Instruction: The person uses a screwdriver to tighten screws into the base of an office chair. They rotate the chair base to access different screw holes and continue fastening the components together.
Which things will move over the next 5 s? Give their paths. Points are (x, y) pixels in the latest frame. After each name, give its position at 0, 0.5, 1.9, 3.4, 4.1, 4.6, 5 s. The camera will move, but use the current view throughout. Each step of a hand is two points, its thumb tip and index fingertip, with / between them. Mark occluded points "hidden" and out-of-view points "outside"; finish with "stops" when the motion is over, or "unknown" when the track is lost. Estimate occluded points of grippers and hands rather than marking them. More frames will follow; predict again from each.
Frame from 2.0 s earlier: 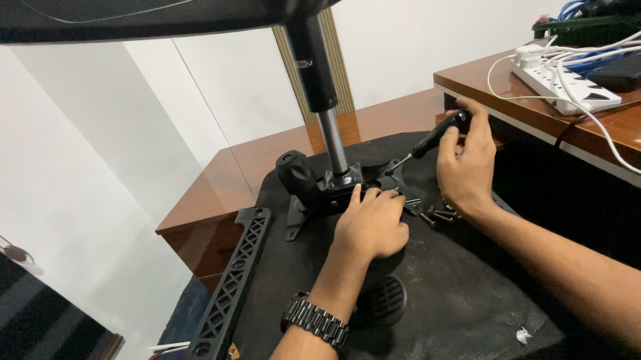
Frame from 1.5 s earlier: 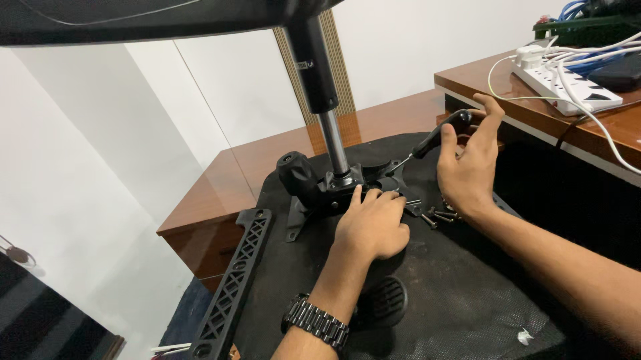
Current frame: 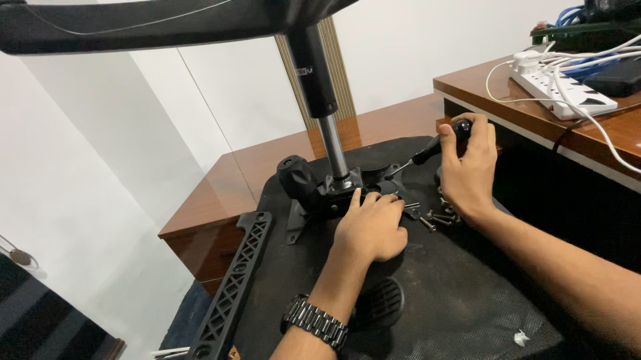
black-handled screwdriver: (426, 153) (424, 154) (427, 156) (425, 153) (439, 232) (430, 242) (444, 223)
left hand: (397, 228)/(397, 201) (397, 228)/(398, 202) (396, 229)/(397, 201) (375, 193)/(376, 168) (350, 237)/(328, 218) (325, 221)/(325, 185) (308, 226)/(329, 183)
right hand: (443, 123)/(457, 122) (439, 129)/(454, 120) (451, 122)/(464, 121) (469, 122)/(473, 126) (377, 203)/(392, 208) (382, 214)/(389, 206) (403, 189)/(403, 188)

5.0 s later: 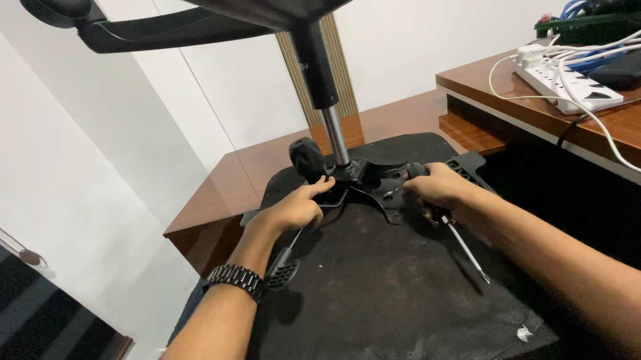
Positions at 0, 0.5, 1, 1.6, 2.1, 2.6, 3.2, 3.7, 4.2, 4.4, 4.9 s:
black-handled screwdriver: (446, 219) (446, 210) (450, 205) (439, 197) (404, 183) (399, 186) (406, 209) (451, 234) (434, 164) (426, 143) (424, 159)
black chair base with gas cylinder and mounting plate: (324, 103) (319, 107) (321, 108) (320, 114) (319, 112) (313, 110) (315, 115) (315, 120) stops
left hand: (310, 224)/(331, 181) (317, 213)/(318, 171) (378, 219)/(333, 207) (368, 216)/(322, 202) (347, 214)/(332, 202) (334, 212)/(327, 208) (328, 216)/(328, 223) (325, 219)/(301, 214) (380, 208)/(316, 181) (376, 211)/(320, 181) (377, 211)/(321, 182)
right hand: (404, 186)/(405, 185) (401, 186)/(405, 188) (400, 183)/(406, 181) (404, 190)/(403, 184) (405, 200)/(407, 191) (397, 204)/(402, 203) (399, 228)/(402, 212) (403, 242)/(400, 216) (412, 113)/(406, 127) (443, 99)/(452, 96) (451, 137)/(467, 140)

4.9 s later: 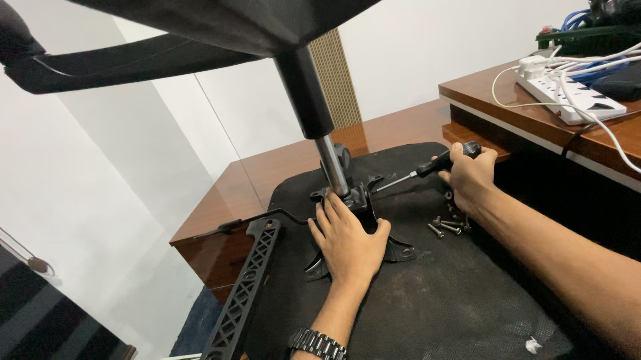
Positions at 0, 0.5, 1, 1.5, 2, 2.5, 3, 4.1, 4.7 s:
left hand: (382, 221)/(326, 192) (381, 221)/(326, 193) (380, 221)/(325, 193) (381, 221)/(326, 192) (380, 220)/(325, 193) (380, 220)/(324, 192) (379, 220)/(324, 192) (391, 224)/(365, 174) (388, 227)/(385, 213)
right hand: (454, 146)/(471, 149) (451, 148)/(475, 137) (453, 144)/(465, 139) (461, 147)/(463, 139) (467, 143)/(469, 145) (459, 142)/(472, 143) (469, 145)/(469, 136) (459, 143)/(466, 133) (455, 144)/(461, 150)

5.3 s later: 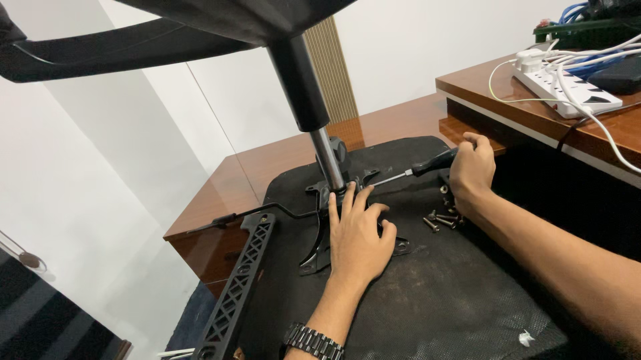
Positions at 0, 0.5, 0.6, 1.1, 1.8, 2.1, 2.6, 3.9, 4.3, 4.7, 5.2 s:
right hand: (461, 133)/(467, 134) (455, 139)/(464, 131) (453, 147)/(464, 149) (463, 141)/(463, 144) (456, 143)/(468, 135) (469, 145)/(463, 136) (468, 146)/(461, 135) (468, 145)/(464, 135) (469, 137)/(460, 131) (467, 141)/(459, 137) (469, 139)/(462, 133)

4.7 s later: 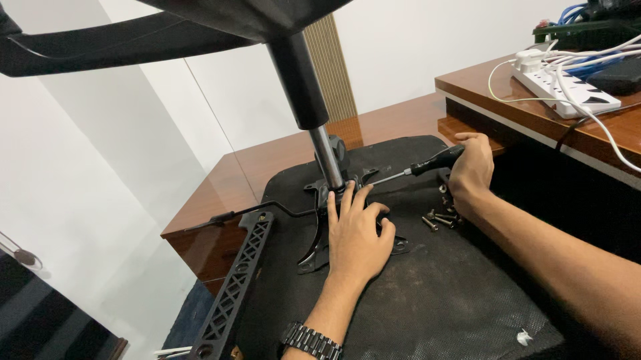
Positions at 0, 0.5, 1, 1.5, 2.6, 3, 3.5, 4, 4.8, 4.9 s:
right hand: (467, 141)/(459, 137) (469, 139)/(462, 133) (465, 133)/(466, 129) (458, 141)/(462, 131) (452, 139)/(459, 147) (453, 147)/(469, 139) (455, 140)/(463, 129) (457, 138)/(462, 131) (469, 147)/(465, 139) (464, 140)/(464, 134)

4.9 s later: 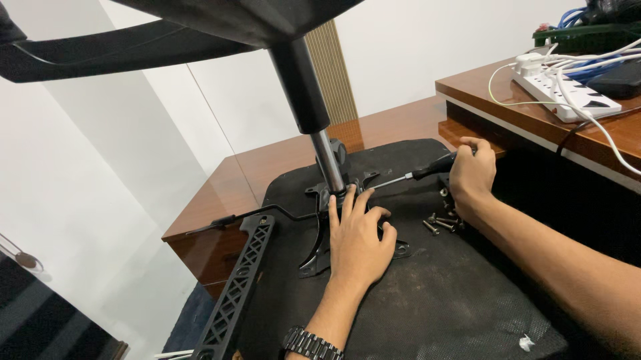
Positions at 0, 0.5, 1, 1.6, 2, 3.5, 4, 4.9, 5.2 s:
right hand: (464, 142)/(464, 135) (452, 141)/(466, 131) (462, 149)/(465, 139) (459, 144)/(464, 145) (456, 153)/(464, 152) (456, 138)/(465, 137) (460, 138)/(468, 136) (466, 143)/(466, 135) (463, 141)/(463, 146)

